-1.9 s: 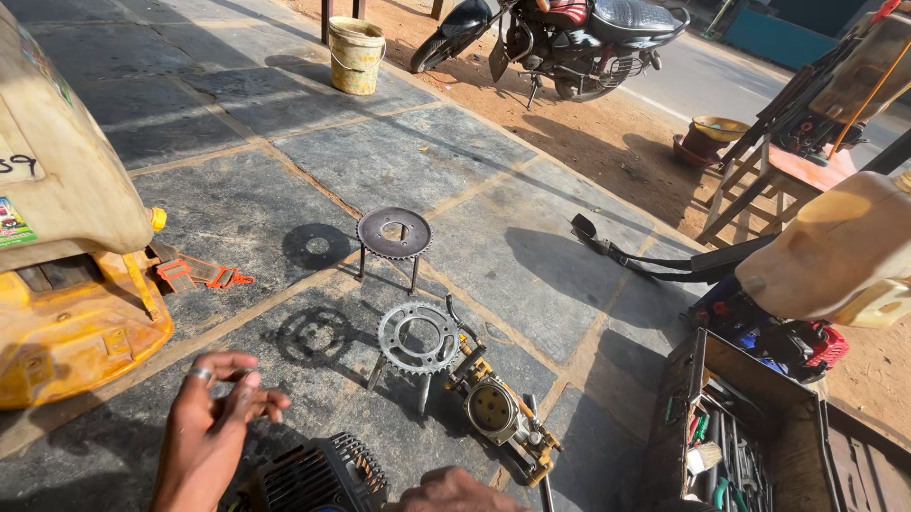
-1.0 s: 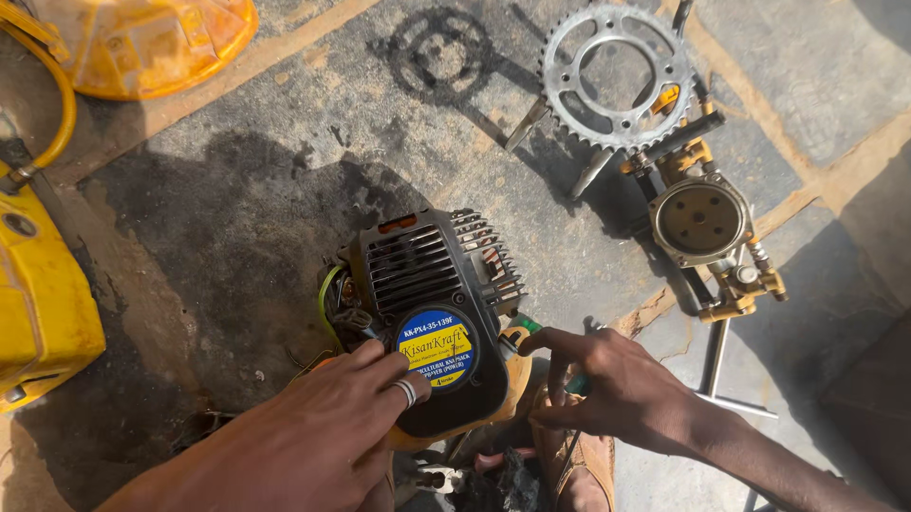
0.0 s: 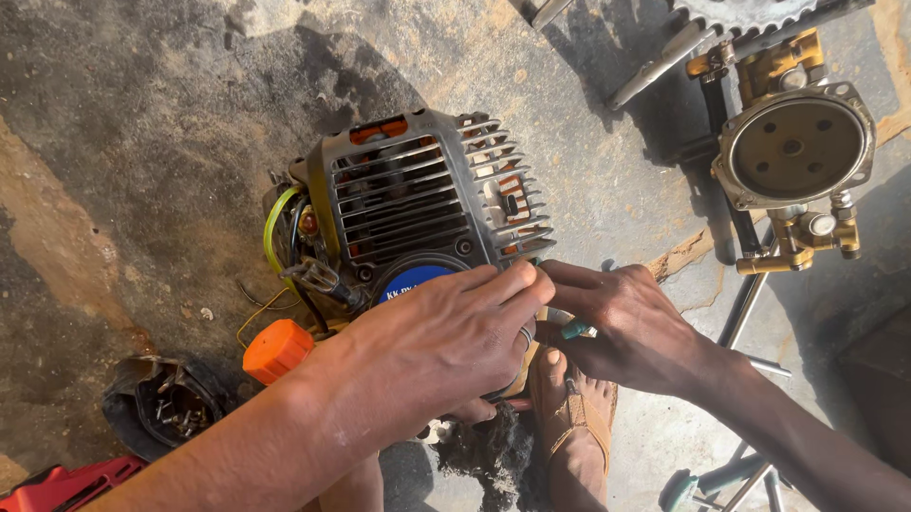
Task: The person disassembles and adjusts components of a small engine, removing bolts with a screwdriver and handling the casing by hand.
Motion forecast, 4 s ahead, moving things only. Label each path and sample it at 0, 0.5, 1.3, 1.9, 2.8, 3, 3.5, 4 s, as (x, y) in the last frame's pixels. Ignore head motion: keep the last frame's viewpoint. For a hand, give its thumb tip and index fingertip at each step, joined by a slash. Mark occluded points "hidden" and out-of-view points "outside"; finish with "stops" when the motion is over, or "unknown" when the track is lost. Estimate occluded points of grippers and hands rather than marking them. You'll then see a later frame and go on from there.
black KisanKraft sprayer engine: (406, 242) (398, 249) (406, 267) stops
green T-handle screwdriver: (576, 330) (571, 322) (576, 328) (570, 332) (547, 371) (545, 370) (541, 369) (538, 363)
left hand: (475, 418)/(496, 319) (468, 400)/(471, 338) (467, 380)/(520, 328) (465, 406)/(475, 369) (469, 417)/(484, 347) (467, 442)/(467, 368) (477, 421)/(448, 282) (443, 390)/(438, 282)
right hand: (558, 344)/(539, 313) (566, 339)/(524, 296) (550, 341)/(515, 302) (540, 359)/(518, 297) (515, 409)/(510, 304) (513, 404)/(508, 306) (507, 413)/(505, 300) (503, 408)/(505, 298)

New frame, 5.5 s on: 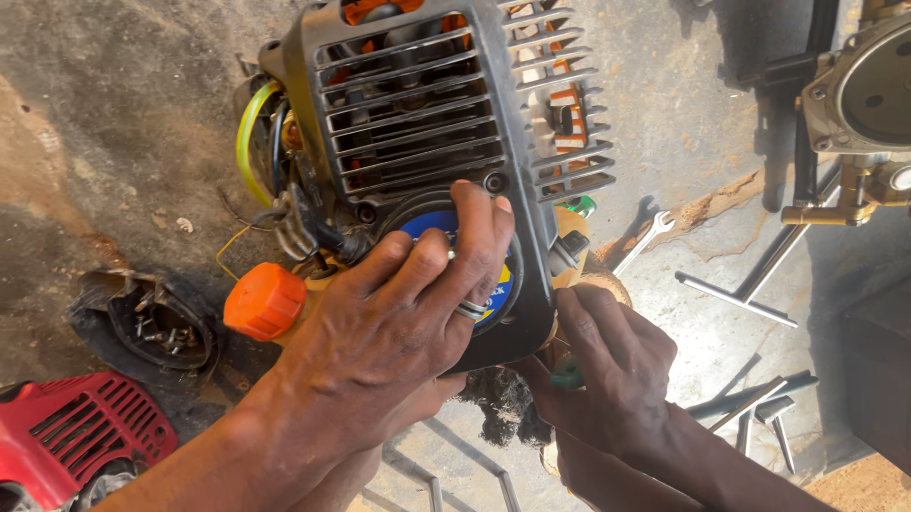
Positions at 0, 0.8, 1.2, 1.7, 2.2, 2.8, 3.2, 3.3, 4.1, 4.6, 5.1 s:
black KisanKraft sprayer engine: (420, 174) (416, 177) (413, 171) (422, 170) (425, 183) (426, 184) (425, 176) (422, 169) (424, 172) (431, 185) (446, 164)
small steel bolt: (451, 255) (453, 258) (453, 249) hidden hidden hidden hidden hidden hidden hidden (530, 311)
left hand: (453, 375)/(439, 303) (445, 331)/(457, 233) (446, 321)/(458, 223) (495, 350)/(489, 218) (465, 378)/(506, 312) (511, 387)/(498, 372) (528, 377)/(522, 362) (534, 368)/(532, 354) (560, 384)/(606, 376) (520, 382)/(521, 350) (521, 388)/(553, 231)
right hand: (509, 355)/(555, 292) (524, 362)/(546, 294) (536, 386)/(547, 298) (536, 385)/(550, 302) (541, 375)/(556, 303) (528, 371)/(549, 303) (548, 375)/(563, 328) (550, 378)/(564, 332) (541, 360)/(556, 326) (537, 351)/(553, 295) (549, 372)/(563, 296)

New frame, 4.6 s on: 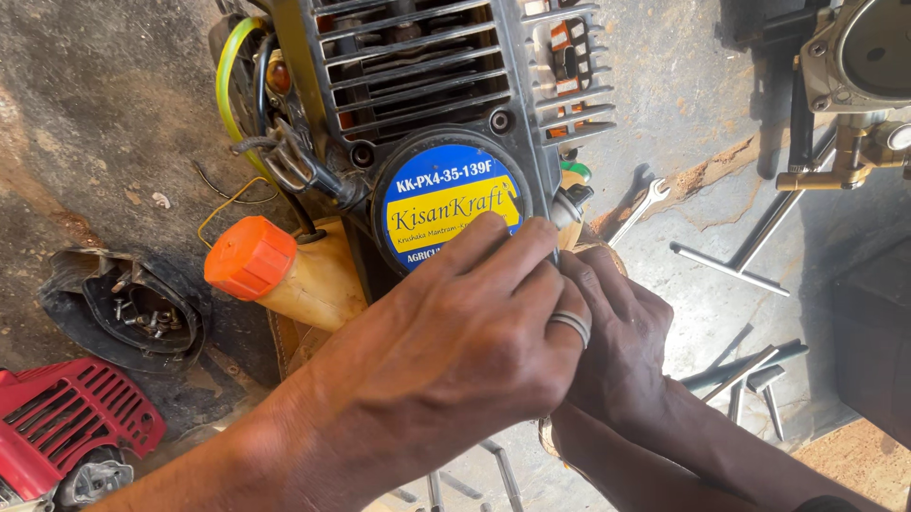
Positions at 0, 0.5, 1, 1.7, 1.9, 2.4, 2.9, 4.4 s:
black KisanKraft sprayer engine: (424, 149) (439, 128) (441, 121) (426, 136) (426, 130) stops
green T-handle screwdriver: hidden (572, 344) (575, 344) (842, 318) (827, 301) (866, 279) (768, 435) (693, 331)
left hand: (524, 348)/(524, 314) (522, 359)/(558, 182) (485, 321)/(504, 173) (483, 320)/(501, 178) (477, 341)/(500, 188) (483, 346)/(501, 188) (492, 313)/(490, 187) (499, 349)/(491, 180)
right hand: (536, 326)/(552, 266) (548, 348)/(562, 266) (552, 341)/(566, 267) (785, 330)/(782, 289) (838, 312)/(828, 286) (783, 285)/(774, 260) (813, 380)/(738, 360) (691, 328)/(696, 222)

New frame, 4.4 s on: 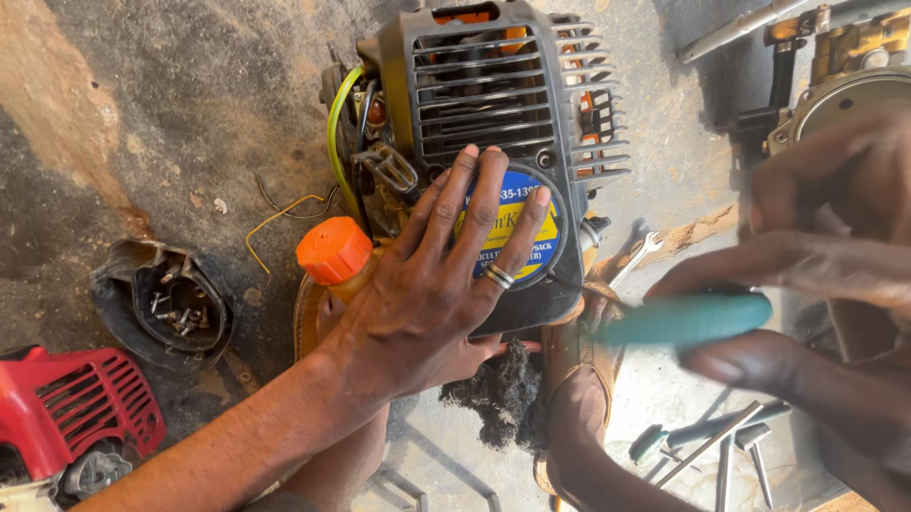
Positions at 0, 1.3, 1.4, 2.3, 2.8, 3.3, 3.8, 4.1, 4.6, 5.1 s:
green T-handle screwdriver: (676, 320) (696, 269) (728, 280) (686, 297) (699, 309) (687, 338) (717, 316) (693, 382) (692, 350) (690, 348)
right hand: (675, 318)/(679, 240) (703, 324)/(707, 238) (711, 303)/(721, 233) (715, 349)/(716, 262) (678, 328)/(700, 214) (669, 351)/(670, 240) (694, 355)/(692, 257) (695, 381)/(667, 268) (653, 374)/(652, 253) (704, 366)/(694, 258)

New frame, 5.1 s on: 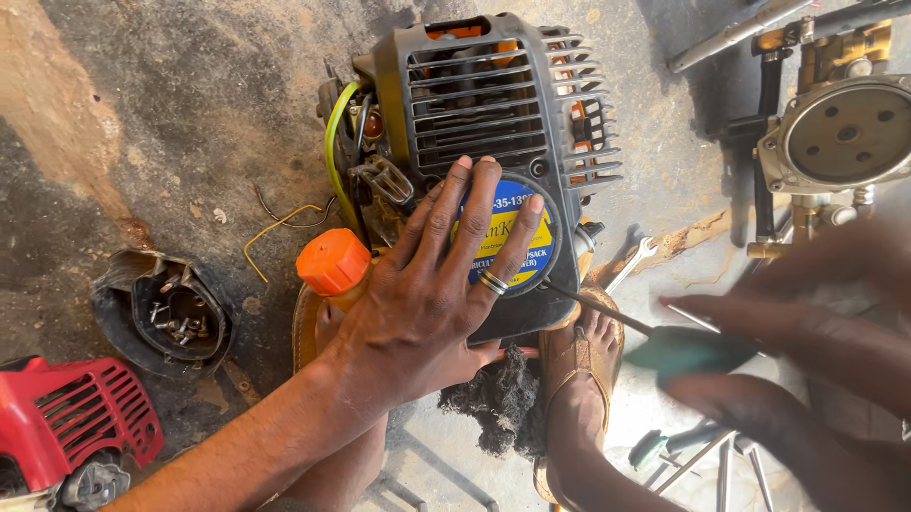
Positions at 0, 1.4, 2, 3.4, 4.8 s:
green T-handle screwdriver: (683, 350) (703, 334) (690, 347) (682, 359) (682, 344)
right hand: (697, 367)/(685, 262) (657, 372)/(668, 283) (677, 398)/(662, 275) (649, 366)/(644, 267) (613, 341)/(587, 244)

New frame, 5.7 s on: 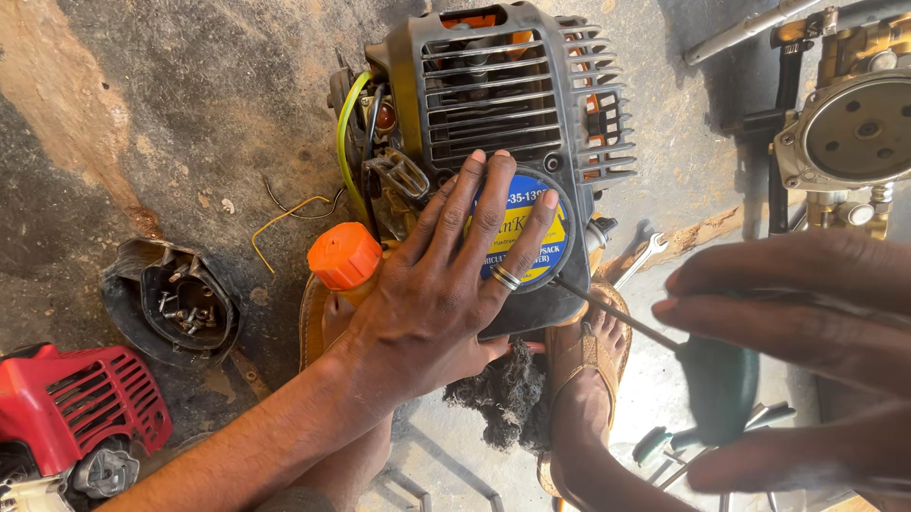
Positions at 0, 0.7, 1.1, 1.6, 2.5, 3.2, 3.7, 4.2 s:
green T-handle screwdriver: (715, 377) (879, 245) (821, 141) (803, 145) (704, 316) (769, 349) (648, 319) (590, 385)
left hand: (531, 344)/(548, 198) (519, 348)/(553, 195) (519, 353)/(555, 191) (546, 337)/(554, 174) (479, 319)/(473, 299) (490, 342)/(475, 304) (491, 331)/(480, 291) (491, 341)/(520, 321)
right hand: (691, 450)/(642, 310) (782, 263)/(839, 164) (748, 149)/(783, 47) (746, 160)/(761, 83) (673, 329)/(671, 259) (739, 361)/(752, 299) (633, 351)/(631, 284) (543, 383)/(600, 301)

